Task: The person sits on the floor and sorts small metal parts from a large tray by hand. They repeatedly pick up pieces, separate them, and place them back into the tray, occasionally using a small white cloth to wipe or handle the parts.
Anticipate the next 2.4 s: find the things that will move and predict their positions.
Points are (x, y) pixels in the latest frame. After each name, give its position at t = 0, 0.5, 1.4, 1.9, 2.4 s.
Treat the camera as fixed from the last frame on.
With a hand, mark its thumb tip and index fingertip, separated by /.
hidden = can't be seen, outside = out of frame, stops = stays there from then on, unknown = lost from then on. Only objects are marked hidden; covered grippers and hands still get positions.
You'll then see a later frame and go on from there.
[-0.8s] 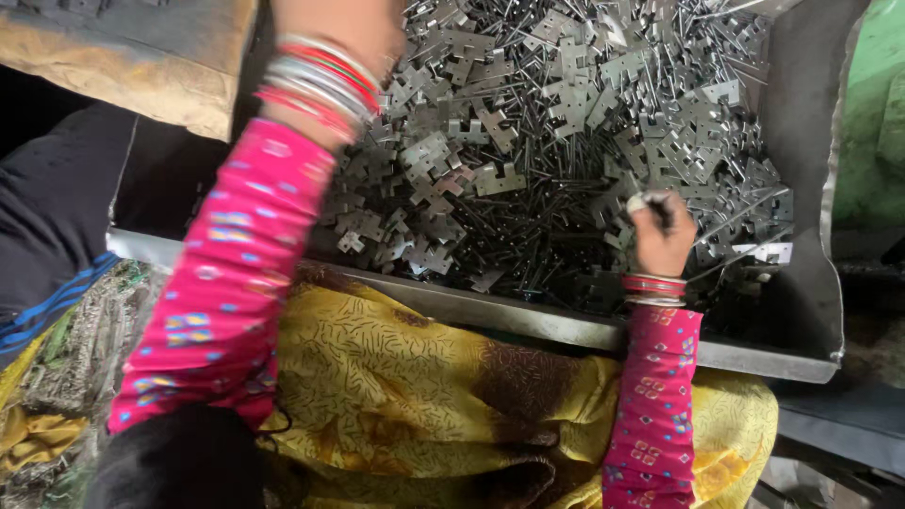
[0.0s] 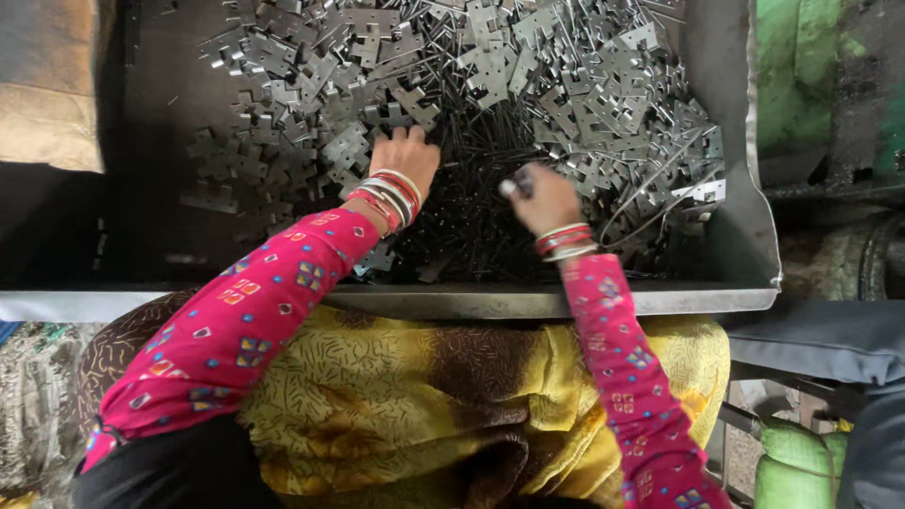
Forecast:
left hand: (425, 164)/(422, 157) (459, 118)/(460, 111) (454, 150)/(458, 124) outside outside
right hand: (507, 187)/(522, 180) (585, 152)/(578, 152) (523, 198)/(540, 174) (544, 205)/(564, 179) (552, 194)/(560, 187)

